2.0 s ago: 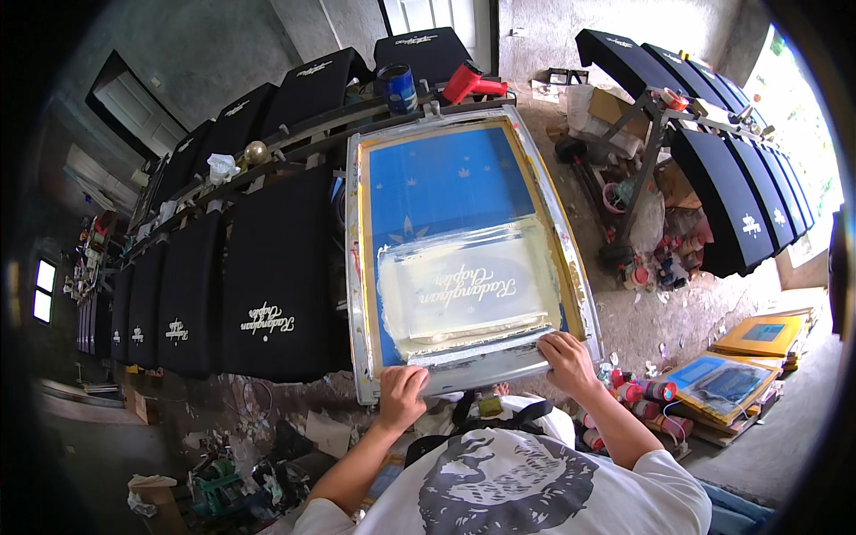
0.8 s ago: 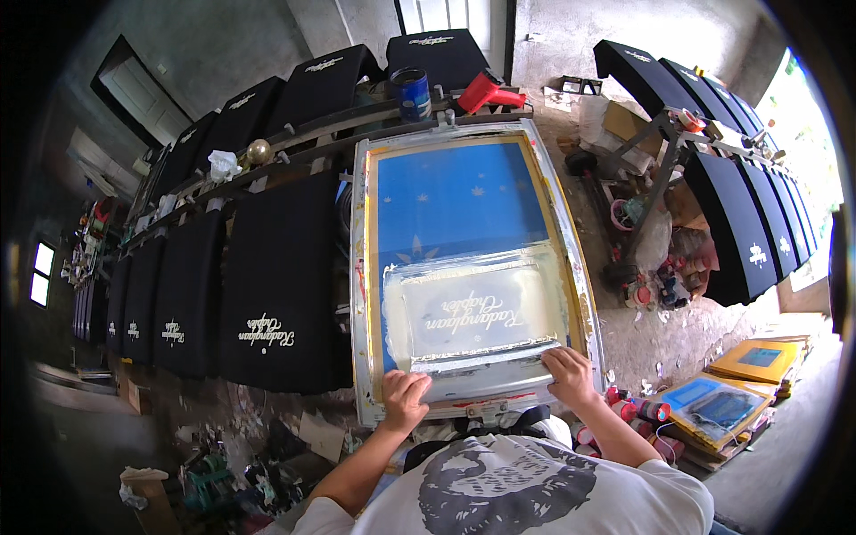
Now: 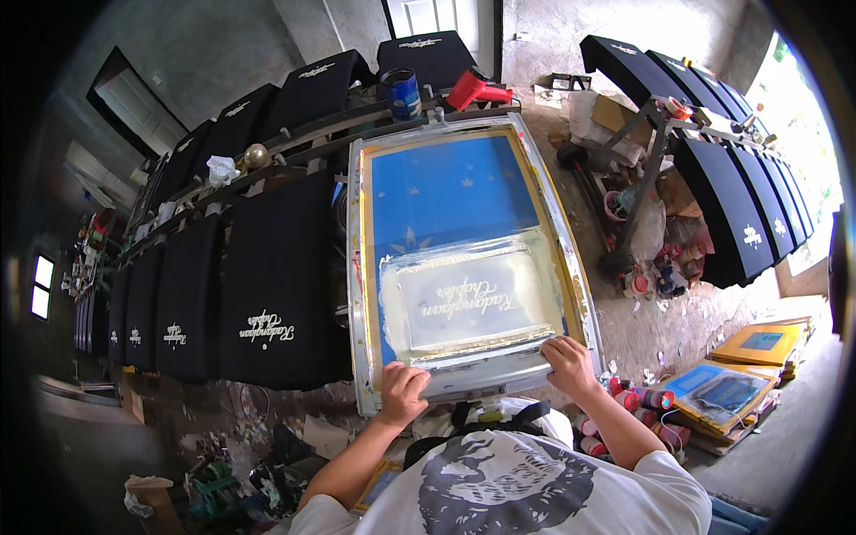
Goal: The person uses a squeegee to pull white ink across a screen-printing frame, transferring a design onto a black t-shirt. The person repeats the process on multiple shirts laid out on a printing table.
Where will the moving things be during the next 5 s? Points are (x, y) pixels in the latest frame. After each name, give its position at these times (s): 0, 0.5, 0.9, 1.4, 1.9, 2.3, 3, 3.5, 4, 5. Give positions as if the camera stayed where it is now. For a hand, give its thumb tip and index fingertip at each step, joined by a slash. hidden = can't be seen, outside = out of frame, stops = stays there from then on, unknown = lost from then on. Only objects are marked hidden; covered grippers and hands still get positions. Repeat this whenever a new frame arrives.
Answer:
screen-printing frame with blue mesh: (461, 249) (461, 249) (461, 249) (461, 249) (460, 251) (463, 247) (580, 228) (695, 195) (750, 201) (751, 214)
metal-handled squeegee: (483, 366) (464, 266) (479, 312) (485, 360) (494, 375) stops
left hand: (421, 384)/(426, 377) (398, 283)/(407, 274) (413, 331)/(420, 321) (414, 374)/(422, 368) (358, 371)/(350, 360) (357, 356)/(362, 364) (436, 332)/(442, 344) (592, 236)/(593, 252) (684, 230)/(684, 243) (729, 289)/(729, 300)
right hand: (551, 364)/(545, 349) (535, 261)/(527, 256) (549, 297)/(534, 288) (559, 355)/(551, 343) (585, 349)/(584, 330) (598, 319)/(594, 319) (670, 346)/(669, 337) (742, 308)/(740, 303) (781, 301)/(779, 299) (783, 257)/(778, 258)

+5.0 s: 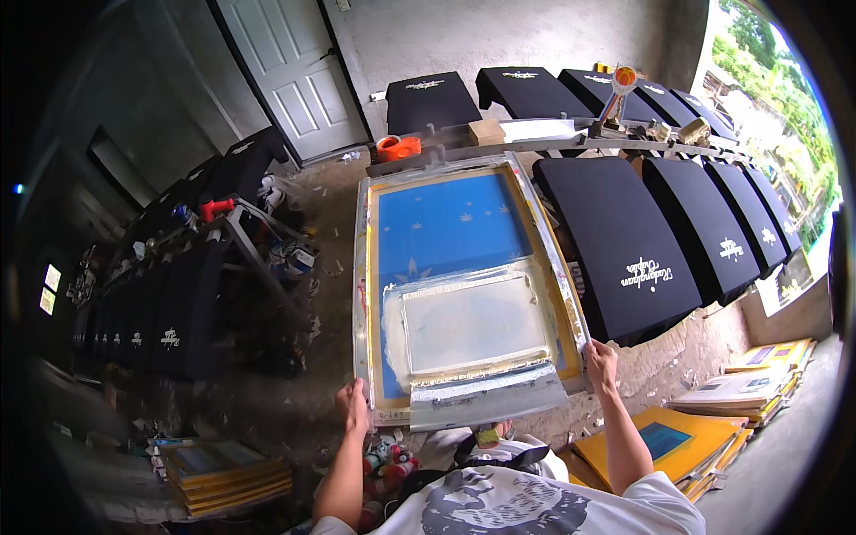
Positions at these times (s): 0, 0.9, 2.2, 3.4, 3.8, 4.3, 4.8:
screen-printing frame with blue mesh: (461, 274) (454, 264) (452, 260) stops
metal-handled squeegee: (486, 397) (486, 397) (470, 332) (463, 288) (472, 379) (470, 391) (605, 366)
left hand: (358, 380)/(363, 393) (361, 358)/(362, 372) (404, 320)/(410, 315) (399, 293)/(405, 285) (407, 362)/(412, 356) (409, 387)/(415, 375) (354, 363)/(348, 352)
right hand: (590, 341)/(587, 340) (575, 331)/(570, 331) (524, 299)/(519, 300) (516, 269)/(510, 269) (528, 345)/(523, 338) (533, 377)/(524, 355) (571, 347)/(572, 324)

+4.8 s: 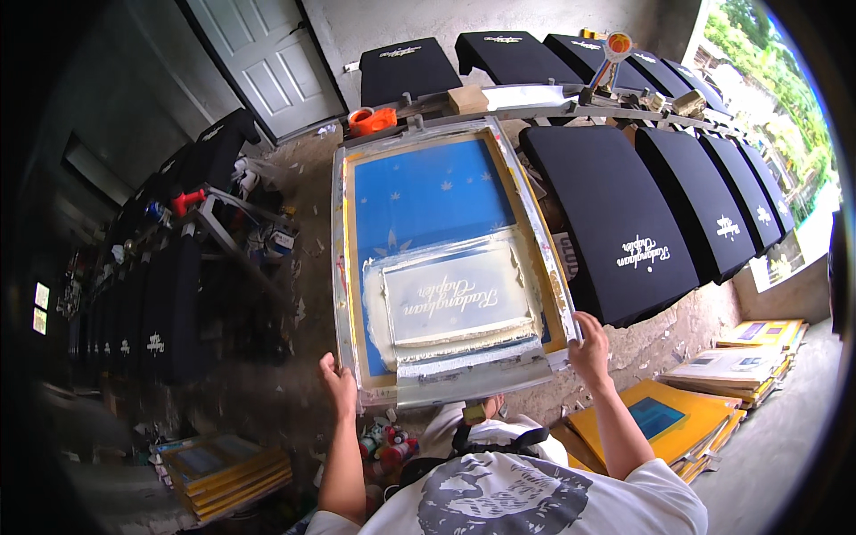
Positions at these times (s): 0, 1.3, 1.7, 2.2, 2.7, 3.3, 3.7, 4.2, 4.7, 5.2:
screen-printing frame with blue mesh: (445, 243) (579, 215) (615, 218) (617, 223) (616, 214) (618, 212) (629, 208) stops
metal-handled squeegee: (472, 373) (472, 373) (472, 373) (472, 373) (472, 373) (472, 373) (626, 332) (597, 236) (625, 316) (589, 259)
left hand: (345, 366)/(338, 355) (499, 335)/(504, 343) (545, 324)/(549, 340) (546, 331)/(551, 345) (542, 312)/(544, 326) (544, 312)/(536, 318) (620, 343)/(628, 329) (585, 241)/(592, 235) (612, 316)/(619, 307) (577, 266)/(583, 258)
right hand: (574, 342)/(575, 317) (687, 291)/(681, 290) (700, 288)/(695, 290) (700, 292)/(695, 294) (700, 279)/(695, 280) (695, 279)/(695, 273) (692, 310)/(686, 296) (662, 226)/(659, 225) (685, 280)/(679, 278) (655, 234)/(652, 234)

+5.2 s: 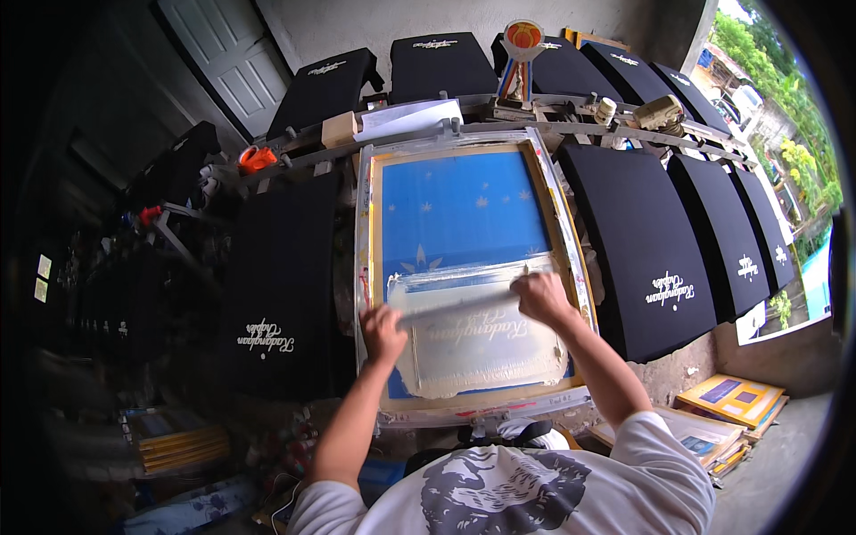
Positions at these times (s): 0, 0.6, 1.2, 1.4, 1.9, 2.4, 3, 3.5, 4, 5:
metal-handled squeegee: (459, 308) (486, 261) (470, 357) (468, 273) (484, 379) (495, 377) (476, 277) (476, 304) (485, 381) (479, 308)
left hand: (393, 325)/(396, 319) (425, 273)/(432, 268) (402, 361)/(409, 356) (405, 293)/(410, 287) (419, 385)/(425, 382) (437, 405)/(442, 396) (411, 297)/(419, 290) (409, 323)/(418, 315) (421, 389)/(427, 384) (414, 332)/(422, 322)
right hand: (526, 294)/(521, 294) (555, 256)/(547, 251) (549, 344)/(539, 343) (540, 277)/(532, 275) (550, 375)/(543, 365) (555, 357)/(549, 353) (549, 283)/(538, 278) (548, 297)/(542, 298) (550, 372)/(544, 363) (540, 301)/(533, 296)

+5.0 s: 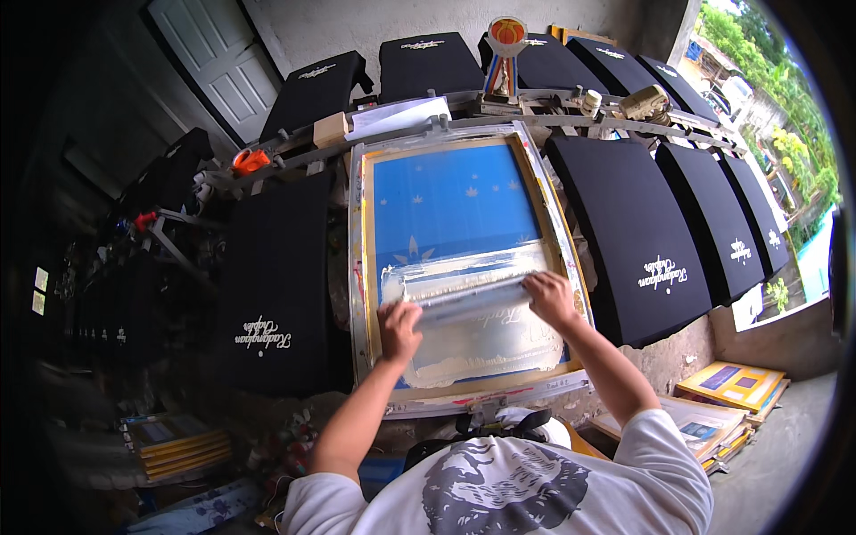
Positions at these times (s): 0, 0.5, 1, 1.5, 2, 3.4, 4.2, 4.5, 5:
screen-printing frame with blue mesh: (463, 254) (463, 254) (463, 254) (463, 254) (462, 256) (608, 236) (625, 235) (629, 235) (632, 228)
metal-handled squeegee: (472, 301) (475, 323) (481, 367) (485, 386) (656, 343) stops
left hand: (408, 325)/(416, 314) (410, 336)/(418, 327) (413, 378)/(421, 373) (368, 390)/(366, 373) (354, 362)/(360, 373) (518, 368)/(520, 376) (546, 346)/(547, 365) (546, 344)/(549, 363) (554, 335)/(556, 354)
right hand: (532, 290)/(524, 285) (541, 303)/(534, 303) (553, 356)/(548, 349) (561, 388)/(550, 364) (592, 327)/(587, 327) (695, 312)/(690, 308) (701, 308)/(696, 307) (703, 306)/(699, 303) (704, 296)/(698, 294)

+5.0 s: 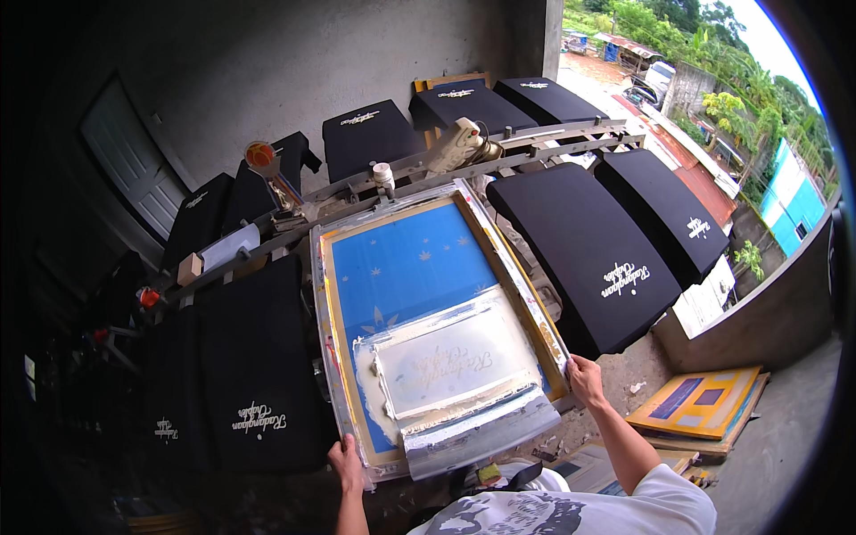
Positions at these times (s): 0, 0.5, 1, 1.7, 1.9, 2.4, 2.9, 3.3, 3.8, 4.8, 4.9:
metal-handled squeegee: (481, 435) (481, 435) (481, 435) (481, 435) (482, 435) (464, 390) (454, 367) (434, 334) (475, 417) (437, 331) (447, 363)
left hand: (348, 434)/(353, 451) (352, 433)/(358, 449) (347, 428)/(355, 437) (353, 427)/(356, 437) (381, 453)/(377, 439) (413, 414)/(416, 408) (398, 387)/(402, 382) (377, 362)/(382, 356) (414, 442)/(417, 433) (383, 364)/(388, 356) (390, 385)/(395, 378)
right hand: (570, 359)/(566, 356) (570, 353)/(567, 351) (563, 355)/(557, 352) (561, 355)/(562, 347) (541, 426)/(531, 403) (518, 365)/(510, 360) (511, 336)/(501, 338) (493, 312)/(485, 314) (527, 375)/(519, 378) (495, 312)/(487, 312) (503, 330)/(493, 331)

